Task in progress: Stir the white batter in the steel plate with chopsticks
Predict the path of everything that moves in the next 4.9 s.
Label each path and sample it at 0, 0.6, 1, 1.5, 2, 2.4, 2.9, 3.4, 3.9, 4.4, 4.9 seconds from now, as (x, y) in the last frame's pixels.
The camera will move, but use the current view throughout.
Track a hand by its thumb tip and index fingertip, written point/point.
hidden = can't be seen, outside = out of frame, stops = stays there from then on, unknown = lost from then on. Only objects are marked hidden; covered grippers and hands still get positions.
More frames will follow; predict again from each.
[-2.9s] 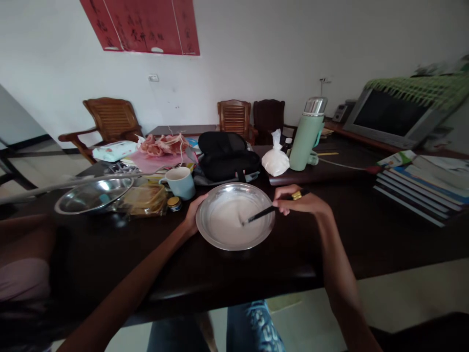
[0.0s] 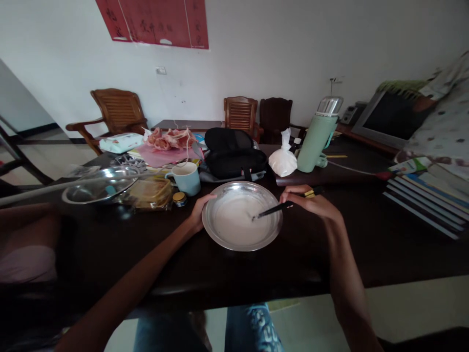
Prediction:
black chopsticks with gold bands: (286, 204) (277, 208) (282, 208) (266, 210) (266, 201) (258, 205) (274, 199) (291, 212) (264, 212) (278, 196) (290, 215)
right hand: (278, 196)/(278, 205) (271, 199)/(271, 208) (273, 199)/(273, 207) (267, 201)/(270, 208) (269, 199)/(274, 201) (268, 200)/(273, 201) (274, 204)/(282, 206) (275, 205)/(284, 208) (270, 208)/(278, 210) (272, 199)/(283, 203) (275, 204)/(286, 208)

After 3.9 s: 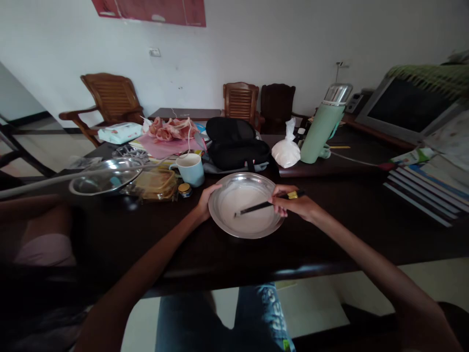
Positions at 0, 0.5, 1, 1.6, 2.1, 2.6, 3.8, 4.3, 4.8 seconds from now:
black chopsticks with gold bands: (269, 203) (283, 188) (294, 206) (276, 188) (300, 206) (266, 202) (272, 193) (300, 209) (278, 214)
right hand: (274, 199)/(282, 201) (277, 191)/(286, 194) (279, 195)/(289, 199) (273, 192)/(282, 195) (280, 199)/(289, 203) (272, 202)/(280, 205) (273, 200)/(280, 204) (281, 204)/(289, 207) (275, 210)/(281, 212)

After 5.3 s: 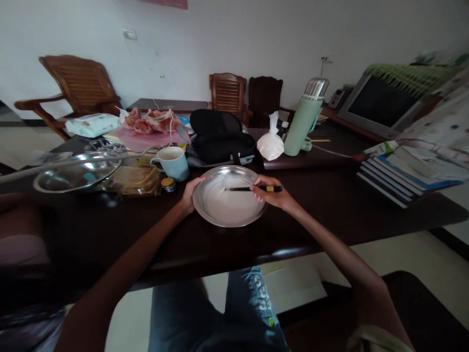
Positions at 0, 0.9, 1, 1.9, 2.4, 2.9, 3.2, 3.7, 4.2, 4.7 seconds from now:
black chopsticks with gold bands: (254, 189) (276, 193) (276, 206) (250, 199) (250, 181) (265, 176) (253, 187) (263, 181) (263, 181) (270, 184)
right hand: (256, 193)/(263, 197) (261, 194)/(268, 196) (261, 199)/(268, 201) (255, 193)/(256, 197) (256, 179)/(257, 183) (264, 173)/(264, 176) (257, 184)/(255, 187) (259, 180)/(256, 185) (259, 176)/(254, 177) (262, 175)/(257, 175)

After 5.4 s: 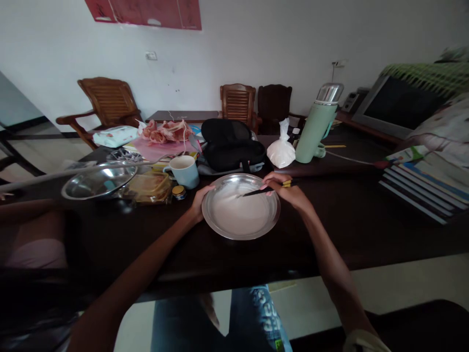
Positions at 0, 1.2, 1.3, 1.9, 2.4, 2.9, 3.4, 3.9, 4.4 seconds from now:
black chopsticks with gold bands: (267, 190) (280, 189) (275, 200) (273, 188) (284, 193) (275, 197) (260, 199) (264, 190) (276, 187)
right hand: (266, 185)/(264, 185) (271, 185)/(269, 183) (269, 188)/(266, 185) (270, 184)/(268, 182) (273, 183)/(271, 182) (269, 188)/(274, 194) (264, 190)/(266, 194) (264, 185)/(266, 190) (269, 181)/(271, 187)

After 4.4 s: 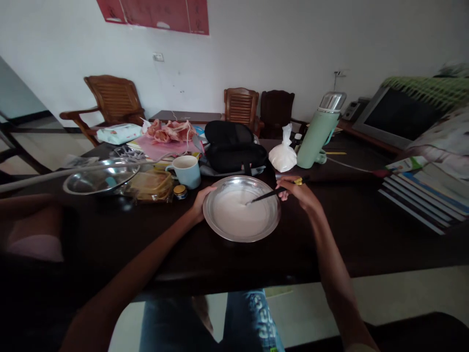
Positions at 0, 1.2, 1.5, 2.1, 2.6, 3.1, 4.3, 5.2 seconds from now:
black chopsticks with gold bands: (278, 191) (279, 192) (271, 192) (268, 202) (260, 199) (278, 190) (283, 194) (272, 205)
right hand: (271, 185)/(273, 191) (271, 182)/(273, 193) (269, 183)/(270, 192) (267, 187)/(268, 197) (266, 186)/(266, 195) (272, 183)/(273, 192) (275, 184)/(277, 194) (271, 198)/(274, 198)

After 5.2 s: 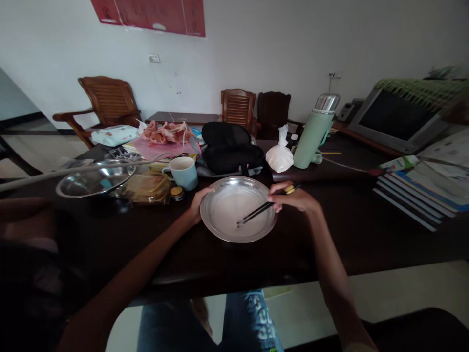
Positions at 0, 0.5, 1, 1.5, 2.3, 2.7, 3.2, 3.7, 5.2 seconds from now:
black chopsticks with gold bands: (270, 204) (261, 199) (279, 188) (281, 199) (267, 205) (269, 207) (267, 198) (279, 192) (273, 194)
right hand: (268, 197)/(272, 198) (266, 193)/(270, 195) (272, 187)/(278, 191) (272, 189)/(276, 194) (266, 197)/(267, 202) (267, 197)/(266, 204) (266, 194)/(265, 199) (272, 189)/(271, 195) (270, 191)/(268, 198)

